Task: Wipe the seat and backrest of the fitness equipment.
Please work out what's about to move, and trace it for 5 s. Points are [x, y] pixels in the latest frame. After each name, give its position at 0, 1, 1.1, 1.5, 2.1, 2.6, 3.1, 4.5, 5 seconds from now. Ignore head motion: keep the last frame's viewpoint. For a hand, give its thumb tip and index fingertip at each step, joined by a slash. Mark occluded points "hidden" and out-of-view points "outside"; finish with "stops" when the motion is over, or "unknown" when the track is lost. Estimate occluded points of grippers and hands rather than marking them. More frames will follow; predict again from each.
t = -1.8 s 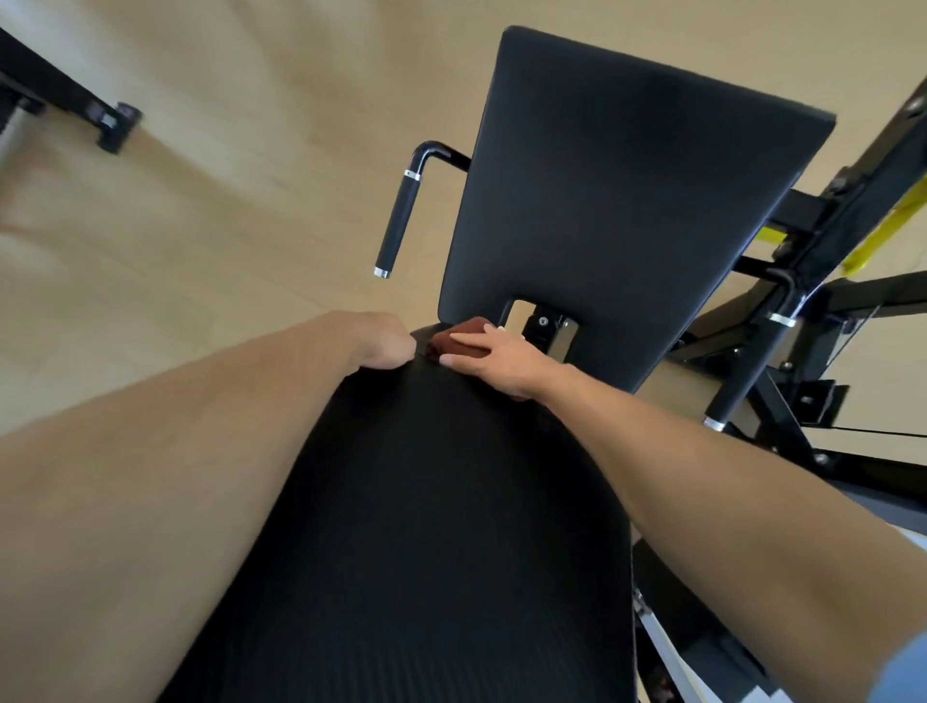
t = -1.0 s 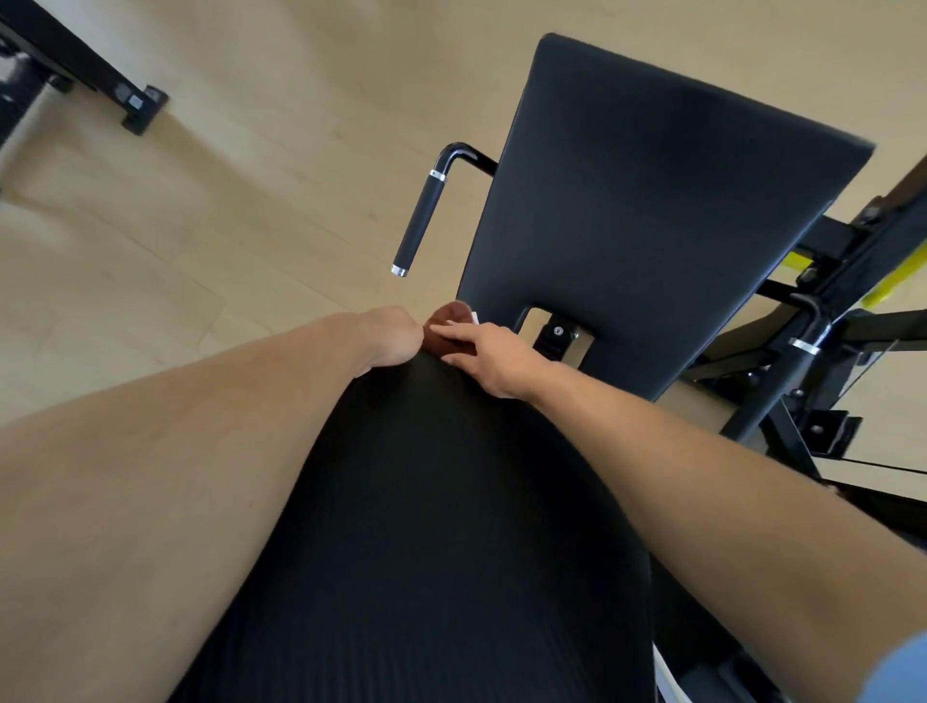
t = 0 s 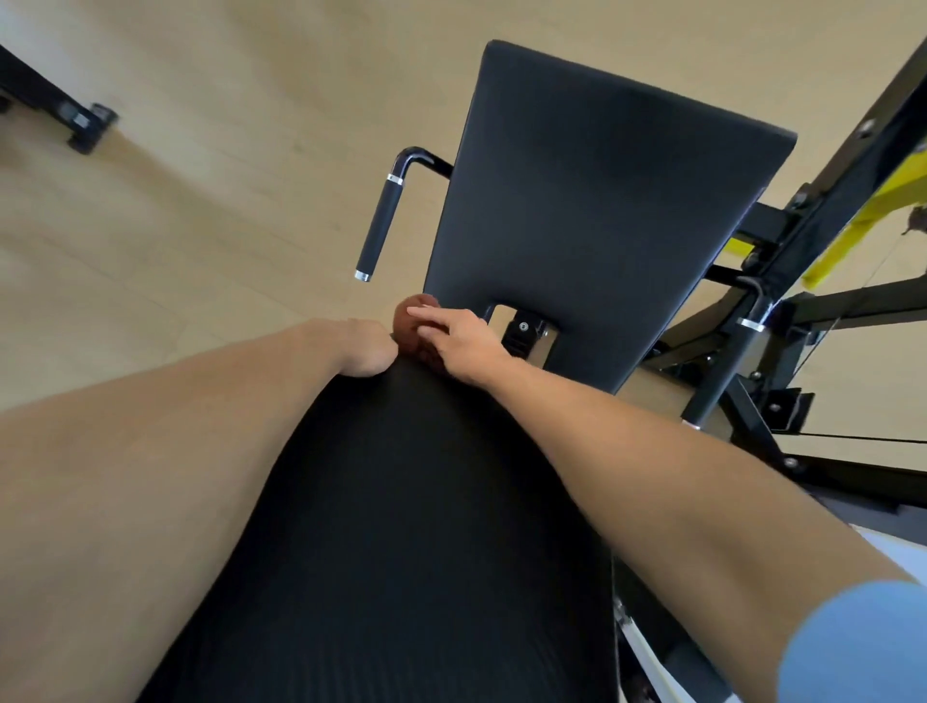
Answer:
brown cleaning cloth: [416, 325] [571, 423] [455, 498] [81, 512] [16, 476] [265, 372] [138, 470] hidden [638, 647]
left hand: [388, 338]/[375, 339] [343, 407]/[344, 382] [276, 421]/[299, 394] [216, 371]/[249, 379] [194, 342]/[230, 345] [222, 370]/[256, 377] [198, 349]/[231, 356] outside [497, 692]/[526, 620]
right hand: [425, 332]/[409, 316] [569, 383]/[537, 342] [433, 451]/[396, 411] [83, 544]/[83, 478] outside/[57, 452] [248, 364]/[282, 363] [103, 460]/[153, 459] unknown

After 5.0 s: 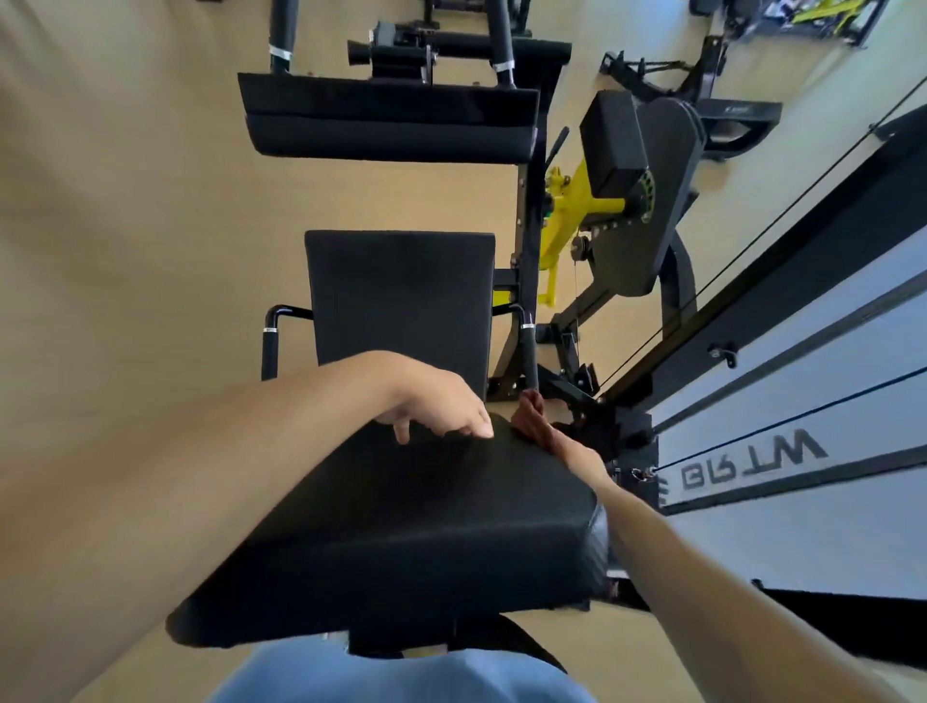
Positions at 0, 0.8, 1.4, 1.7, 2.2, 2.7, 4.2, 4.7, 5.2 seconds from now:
brown cleaning cloth: [532, 419] [498, 420] [499, 483] [339, 577] [412, 587] [459, 591] [376, 644] outside [249, 636]
left hand: [486, 430]/[486, 427] [495, 412]/[475, 406] [443, 343]/[433, 345] [351, 401]/[371, 434] [325, 427]/[333, 469] [454, 542]/[432, 527] [286, 484]/[306, 496] [113, 581]/[152, 590] [225, 643]/[243, 630]
right hand: [532, 431]/[523, 424] [507, 391]/[503, 407] [475, 444]/[448, 449] [266, 617]/[245, 538] [385, 623]/[362, 557] [502, 650]/[546, 478] [366, 663]/[282, 658] outside/[322, 656] [279, 689]/[282, 599]

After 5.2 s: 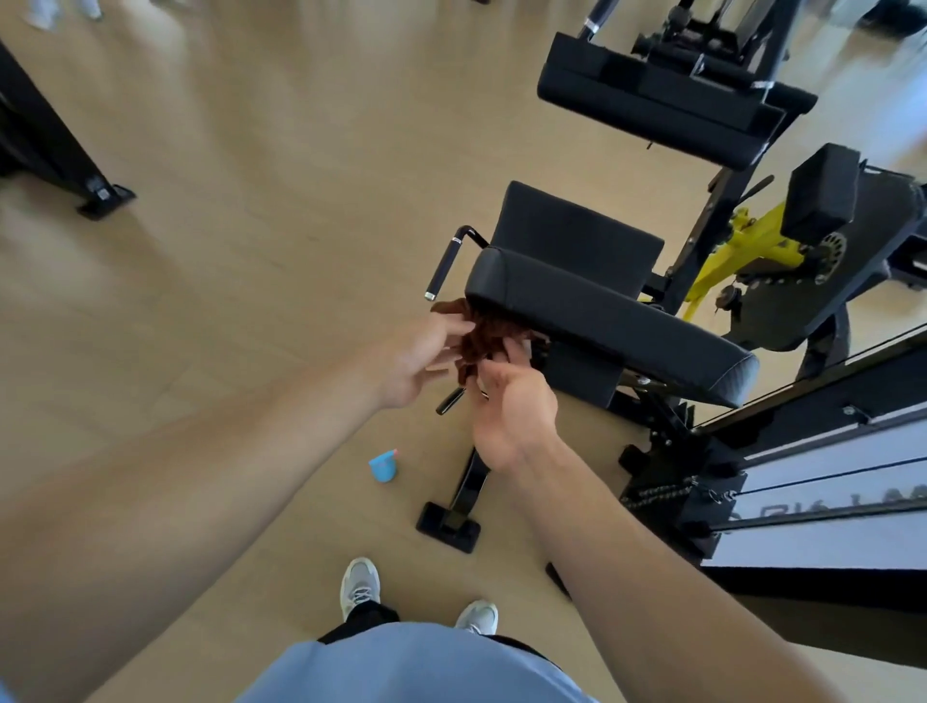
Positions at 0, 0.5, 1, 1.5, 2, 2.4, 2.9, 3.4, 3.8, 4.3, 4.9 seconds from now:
brown cleaning cloth: [481, 339] [486, 340] [487, 344] [485, 348] [485, 354] [492, 351] [488, 342] [518, 421] [525, 393] [543, 403] [540, 401]
left hand: [472, 331]/[486, 328] [460, 362]/[497, 342] [457, 362]/[493, 334] [459, 378]/[490, 326] [447, 400]/[482, 339] [453, 398]/[496, 338] [455, 372]/[491, 337] [458, 481]/[508, 415] [498, 453]/[521, 387] [509, 451]/[533, 393] [509, 452]/[537, 399]
right hand: [484, 380]/[495, 339] [489, 390]/[514, 335] [488, 393]/[508, 338] [478, 395]/[505, 339] [473, 417]/[506, 345] [475, 423]/[512, 345] [487, 396]/[508, 340] [506, 486]/[536, 424] [526, 452]/[541, 396] [527, 451]/[554, 399] [541, 434]/[547, 398]

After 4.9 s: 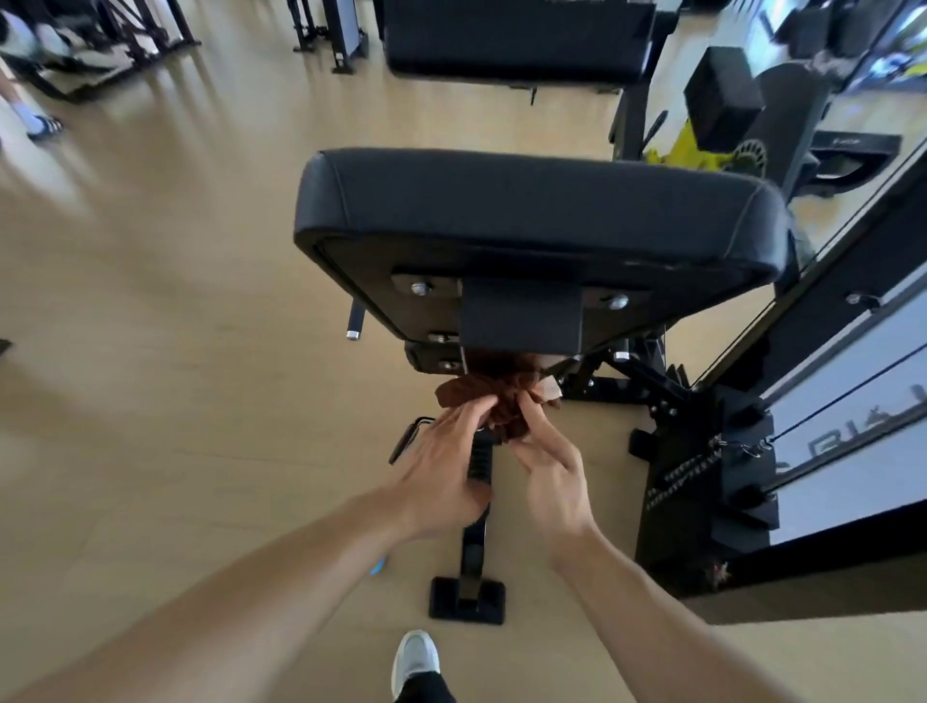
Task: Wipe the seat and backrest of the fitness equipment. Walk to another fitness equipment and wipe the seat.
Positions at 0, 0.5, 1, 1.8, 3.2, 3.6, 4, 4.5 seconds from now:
brown cleaning cloth: [500, 397] [693, 327] [631, 357] [602, 358] [657, 327] [726, 383] [655, 441] outside
left hand: [481, 483]/[495, 396] [708, 466]/[664, 321] [609, 440]/[582, 362] [558, 467]/[539, 390] [665, 389]/[657, 333] [674, 336]/[706, 335] [605, 415]/[645, 422] outside
right hand: [517, 442]/[507, 389] [700, 403]/[705, 321] [623, 427]/[571, 363] [582, 403]/[545, 344] [705, 398]/[673, 340] [781, 419]/[753, 360] [655, 469]/[644, 410] [247, 676]/[254, 701]

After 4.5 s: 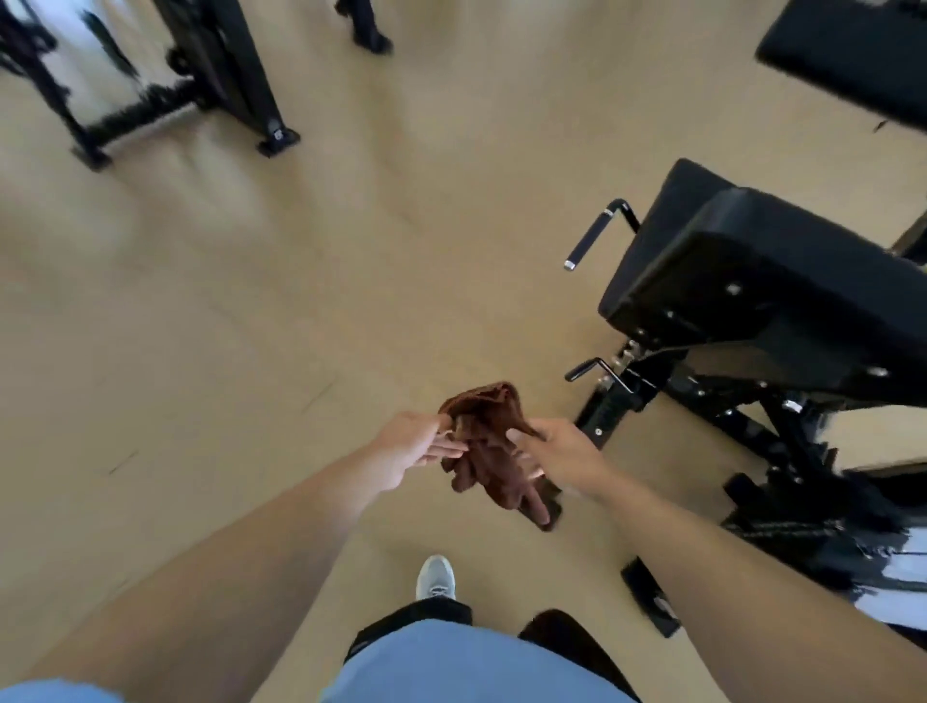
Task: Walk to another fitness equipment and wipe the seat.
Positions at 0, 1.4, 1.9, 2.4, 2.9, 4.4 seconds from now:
brown cleaning cloth: [492, 442] outside outside outside outside outside
left hand: [452, 430]/[461, 441] outside outside outside outside outside
right hand: [512, 436]/[506, 449] outside outside outside outside outside

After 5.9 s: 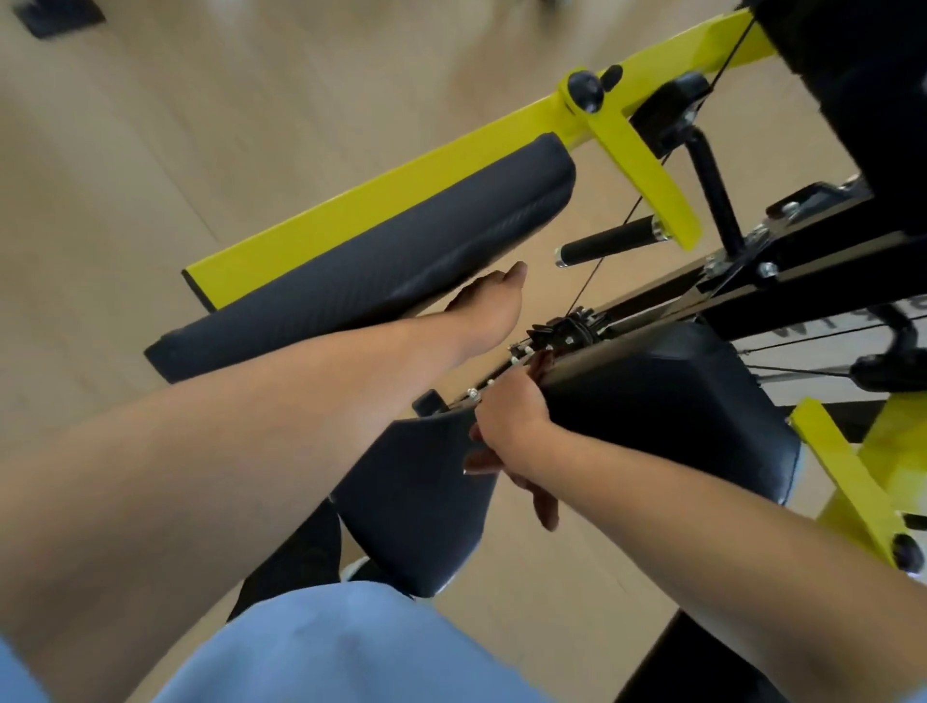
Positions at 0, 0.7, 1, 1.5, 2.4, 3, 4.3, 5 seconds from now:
brown cleaning cloth: [514, 457] [501, 418] [569, 394] [712, 495] [716, 502] [718, 506] [579, 491] [708, 441]
left hand: [515, 263]/[510, 281] [539, 263]/[558, 292] [661, 223]/[682, 254] [846, 453]/[855, 432] [657, 484]/[663, 459] [882, 525]/[857, 511] [853, 525]/[840, 495] [871, 276]/[866, 334]
right hand: [488, 465]/[514, 421] [520, 456]/[545, 407] [590, 419]/[594, 351] [746, 489]/[813, 447] [613, 483]/[612, 471] [708, 486]/[772, 496] [574, 491]/[602, 486] [722, 415]/[769, 384]

